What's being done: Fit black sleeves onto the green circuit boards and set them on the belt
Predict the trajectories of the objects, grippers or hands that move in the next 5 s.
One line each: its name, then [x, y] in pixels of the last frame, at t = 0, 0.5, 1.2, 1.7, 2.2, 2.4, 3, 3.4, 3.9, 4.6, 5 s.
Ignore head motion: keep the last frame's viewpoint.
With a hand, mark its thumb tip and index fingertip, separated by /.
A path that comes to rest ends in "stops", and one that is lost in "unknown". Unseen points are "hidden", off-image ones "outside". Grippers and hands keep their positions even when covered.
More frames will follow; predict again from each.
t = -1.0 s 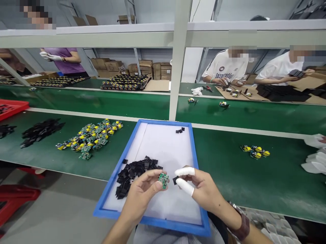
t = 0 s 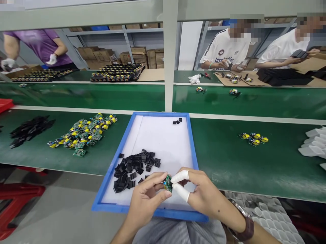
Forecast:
green circuit board with yellow transformer: [168, 183] [169, 187] [170, 186] [170, 185] [170, 186] [170, 186] [171, 186] [170, 190] stops
left hand: [170, 193]/[167, 175] [172, 195]/[170, 178] [172, 195]/[171, 180] [172, 193]/[172, 178] [171, 195]/[172, 180] [172, 192]/[173, 178] [172, 196]/[174, 181] [170, 197]/[174, 183] [169, 195]/[172, 180] [168, 195]/[171, 183] [169, 197]/[172, 183]
right hand: [177, 188]/[170, 188] [175, 190]/[171, 190] [177, 192]/[172, 191] [177, 188]/[173, 187] [177, 191]/[174, 194] [177, 189]/[171, 187] [179, 189]/[174, 184] [178, 190]/[177, 194] [174, 187]/[173, 187] [178, 189]/[175, 190] [178, 192]/[175, 195]

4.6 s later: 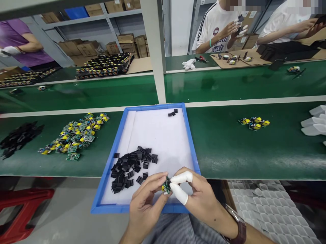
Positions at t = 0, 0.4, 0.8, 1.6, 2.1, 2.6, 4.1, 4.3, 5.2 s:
green circuit board with yellow transformer: [166, 186] [167, 188] [167, 188] [168, 189] [169, 189] [167, 186] [242, 119] [245, 121] [239, 119]
right hand: [175, 186]/[172, 188] [175, 189]/[172, 193] [174, 190]/[171, 192] [177, 188]/[168, 179] [175, 186]/[171, 189] [174, 191]/[167, 182] [241, 122]/[245, 115] [239, 119]/[241, 118] [158, 163]/[156, 163]

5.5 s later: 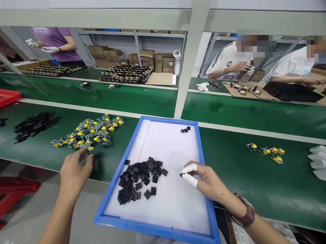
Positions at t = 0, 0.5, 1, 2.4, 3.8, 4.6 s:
green circuit board with yellow transformer: [88, 150] [178, 195] [180, 193] [187, 207] [187, 205] [198, 186]
small black sleeve: [182, 175] [195, 200] [191, 196] [190, 204] [189, 201] hidden
left hand: [98, 153]/[94, 148] [175, 201]/[178, 186] [178, 202]/[179, 186] [184, 212]/[184, 199] [182, 209]/[187, 195] [182, 209]/[182, 190]
right hand: [185, 176]/[183, 176] [197, 200]/[196, 195] [194, 198]/[194, 193] [195, 210]/[189, 209] [193, 217]/[187, 201] [204, 186]/[202, 183]

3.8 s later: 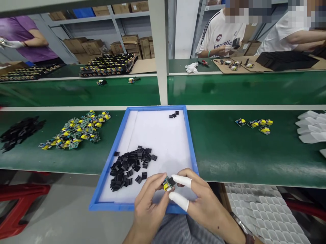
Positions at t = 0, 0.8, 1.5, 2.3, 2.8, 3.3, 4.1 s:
green circuit board with yellow transformer: [168, 184] [177, 166] [245, 121] [251, 128] stops
green circuit board with yellow transformer: [73, 144] hidden hidden [87, 149] [142, 171] [153, 170] [154, 172]
small black sleeve: hidden hidden hidden [156, 159] [171, 156] [172, 162] hidden
right hand: [175, 194]/[169, 181] [187, 166]/[185, 164] [241, 122]/[239, 119] [168, 157]/[162, 162] [188, 159]/[175, 161] [178, 161]/[174, 164] [182, 176]/[164, 170]

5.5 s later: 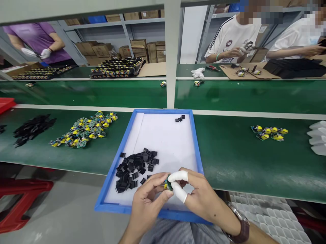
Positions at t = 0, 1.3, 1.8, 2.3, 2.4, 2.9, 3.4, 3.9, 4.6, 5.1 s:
green circuit board with yellow transformer: [168, 185] [165, 190] [220, 141] [258, 127] [264, 139] stops
green circuit board with yellow transformer: hidden hidden hidden hidden hidden [100, 139] [151, 177] [158, 176] [164, 183] [165, 182]
small black sleeve: hidden hidden hidden hidden hidden [154, 164] [172, 164] [177, 167] [172, 179] [169, 181]
right hand: [176, 186]/[169, 186] [175, 192]/[171, 189] [217, 143]/[214, 143] [245, 127]/[251, 126] [237, 128]/[239, 123] [161, 165]/[160, 169] [175, 164]/[169, 163] [187, 172]/[180, 172] [176, 183]/[170, 180] [174, 184]/[170, 182]

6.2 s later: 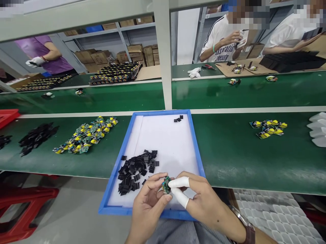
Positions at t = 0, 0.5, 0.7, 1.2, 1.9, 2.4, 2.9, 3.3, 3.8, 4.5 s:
green circuit board with yellow transformer: [167, 185] [169, 188] [169, 188] [169, 189] [170, 189] [170, 190] [172, 190] [170, 192] [171, 193] [170, 195]
small black sleeve: hidden hidden hidden hidden hidden hidden [175, 185] [174, 186] [174, 187] [176, 192]
left hand: [169, 195]/[165, 184] [171, 198]/[168, 186] [171, 197]/[168, 187] [172, 197]/[170, 186] [173, 198]/[170, 189] [175, 199]/[173, 188] stops
right hand: [176, 191]/[166, 187] [176, 191]/[168, 193] [176, 190]/[169, 191] [176, 187]/[170, 189] [178, 190]/[175, 191] [177, 190]/[171, 188] [178, 196]/[174, 187] [176, 198]/[171, 188] [178, 203]/[170, 187] [179, 198]/[173, 188]

